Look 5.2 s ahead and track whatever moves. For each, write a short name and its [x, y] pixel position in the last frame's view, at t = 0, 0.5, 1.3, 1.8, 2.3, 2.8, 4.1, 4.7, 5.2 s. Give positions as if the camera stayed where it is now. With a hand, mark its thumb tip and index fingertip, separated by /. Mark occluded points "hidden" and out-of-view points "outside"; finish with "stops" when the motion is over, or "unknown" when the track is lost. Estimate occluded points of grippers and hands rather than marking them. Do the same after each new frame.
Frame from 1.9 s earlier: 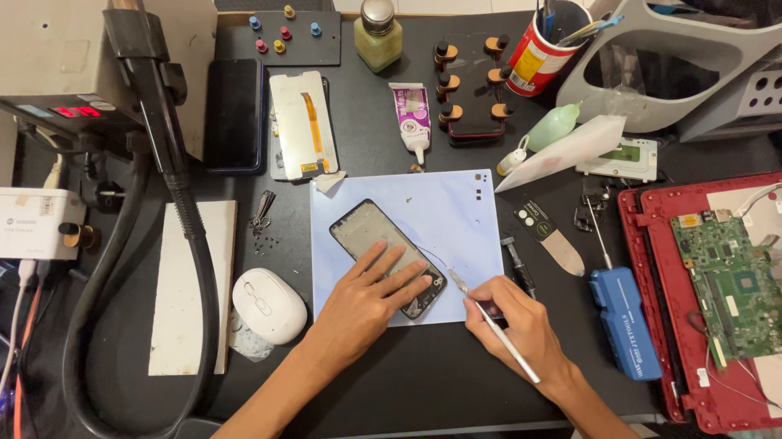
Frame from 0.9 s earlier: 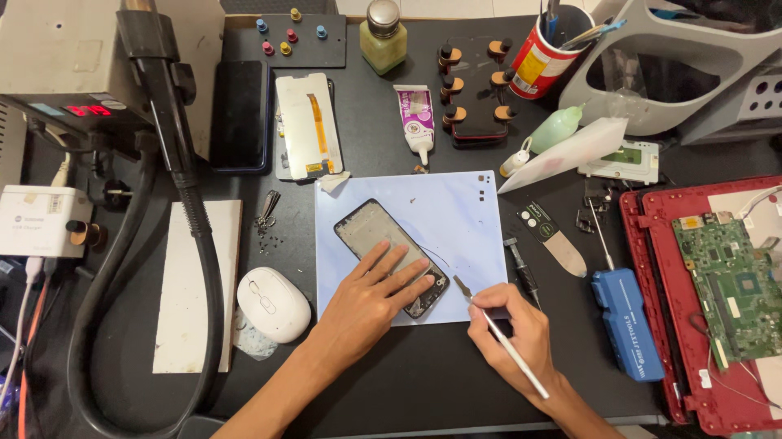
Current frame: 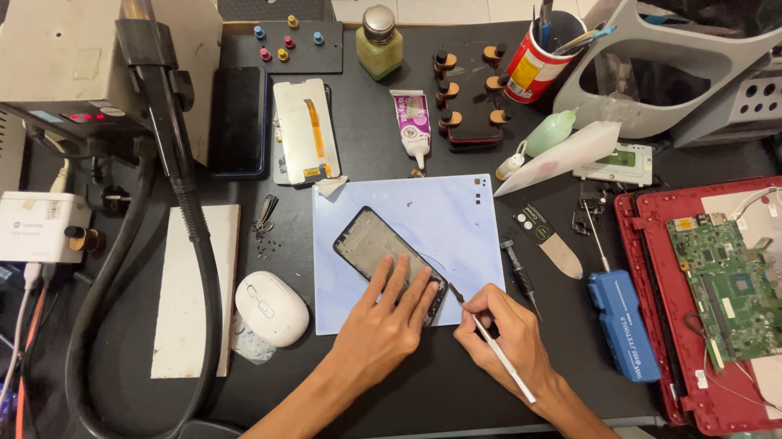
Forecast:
left hand: [409, 320]/[429, 280] [403, 313]/[429, 277] [395, 306]/[425, 279] [402, 314]/[427, 281] [394, 312]/[426, 281] [400, 313]/[429, 282] [395, 301]/[428, 282] [398, 307]/[429, 281] [400, 313]/[430, 286]

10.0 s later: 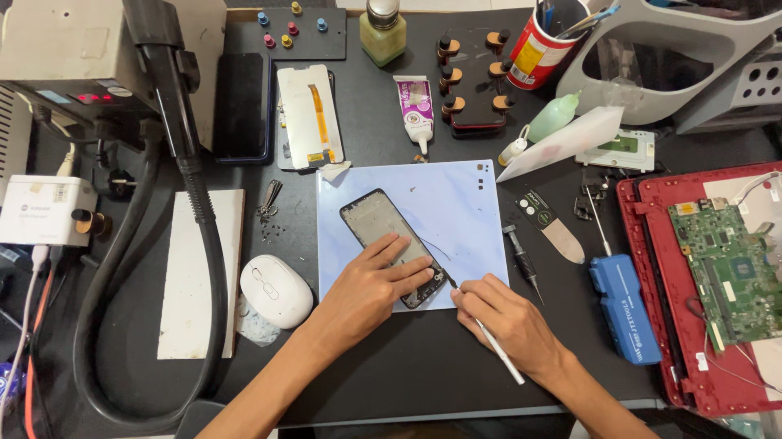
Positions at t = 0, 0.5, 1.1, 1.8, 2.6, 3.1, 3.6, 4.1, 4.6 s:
black phone frame with grey inner plate: [393, 249] [392, 249] [393, 249] [393, 251] [387, 244] [394, 264] [395, 271] [406, 258] [417, 260]
silver craft knife: [485, 330] [484, 326] [487, 327] [489, 318] [505, 320] [509, 324] [510, 332] [523, 314] [515, 313]
left hand: [390, 291]/[427, 271] [389, 291]/[427, 269] [388, 294]/[427, 272] [392, 294]/[429, 272] [399, 288]/[431, 259] [414, 309]/[438, 290] [417, 315]/[437, 296] [420, 311]/[450, 283] [426, 318]/[458, 286]
right hand: [460, 313]/[457, 296] [457, 306]/[460, 297] [459, 307]/[464, 300] [463, 297]/[462, 287] [484, 292]/[491, 286] [485, 294]/[492, 284] [484, 294]/[481, 274] [479, 283]/[482, 272] [467, 290]/[469, 276]

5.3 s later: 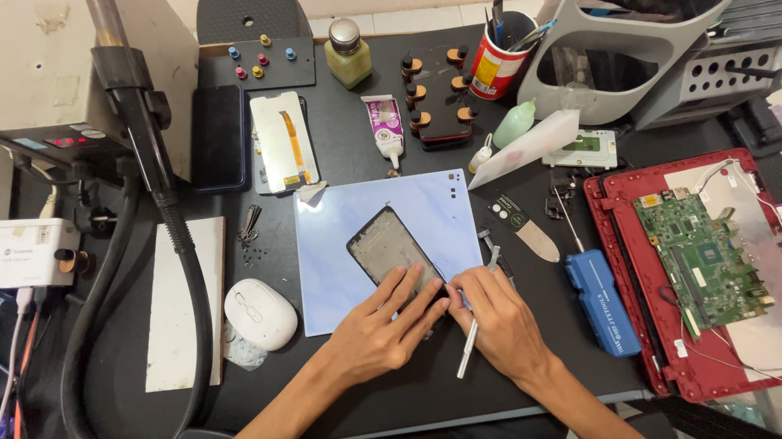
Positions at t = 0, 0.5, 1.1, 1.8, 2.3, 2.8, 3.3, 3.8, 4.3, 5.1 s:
black phone frame with grey inner plate: [398, 271] [397, 272] [400, 272] [399, 303] [387, 265] stops
silver craft knife: [478, 315] [478, 313] [500, 307] [528, 285] [514, 298] [477, 331] stops
left hand: [420, 325]/[443, 295] [419, 325]/[444, 295] [414, 324]/[446, 298] [420, 347]/[441, 336] [405, 310]/[427, 278] [388, 311]/[416, 273] stops
right hand: [450, 298]/[455, 289] [450, 298]/[458, 287] [480, 270]/[487, 268] [506, 243]/[506, 235] [492, 281]/[488, 275] [449, 313]/[455, 302] stops

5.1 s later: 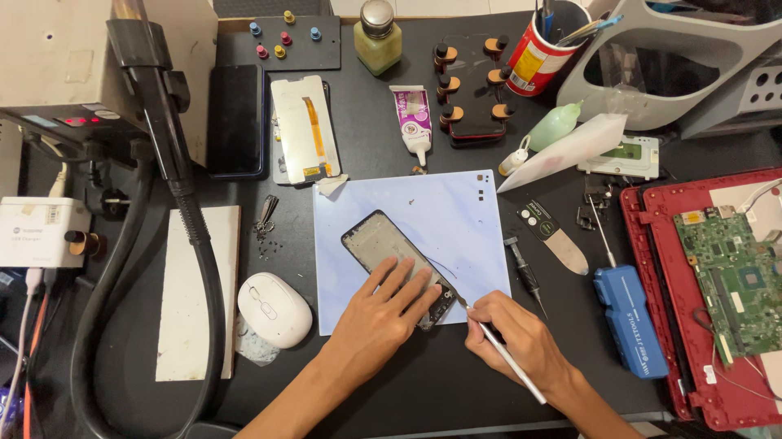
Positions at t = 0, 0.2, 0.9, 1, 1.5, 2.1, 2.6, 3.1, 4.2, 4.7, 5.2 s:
silver craft knife: [500, 346] [500, 347] [495, 346] [492, 344] [503, 330] [504, 342] [500, 341] [499, 337] [493, 350] stops
left hand: [407, 316]/[433, 282] [408, 317]/[432, 283] [409, 318]/[435, 284] [409, 318]/[435, 284] [410, 315]/[436, 285] [399, 308]/[433, 280] stops
right hand: [468, 325]/[476, 315] [471, 326]/[478, 315] [463, 320]/[470, 308] [463, 319]/[469, 307] [476, 311]/[480, 294] [470, 317]/[478, 308] [467, 318]/[473, 305] [469, 316]/[473, 303] [464, 331]/[472, 322] [467, 326]/[474, 316] [466, 324]/[471, 315]

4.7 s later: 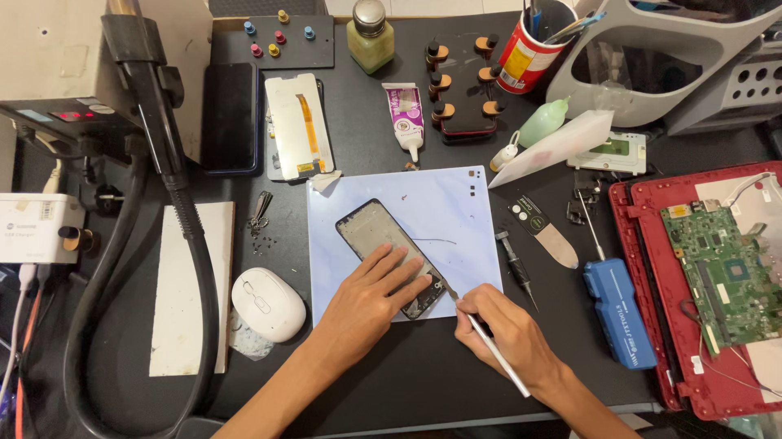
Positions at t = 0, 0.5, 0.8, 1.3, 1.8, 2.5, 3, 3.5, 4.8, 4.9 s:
left hand: [387, 298]/[425, 274] [388, 301]/[425, 273] [390, 303]/[424, 275] [395, 302]/[423, 272] [396, 303]/[423, 273] [398, 305]/[425, 276] [402, 308]/[426, 277] [404, 314]/[430, 283] stops

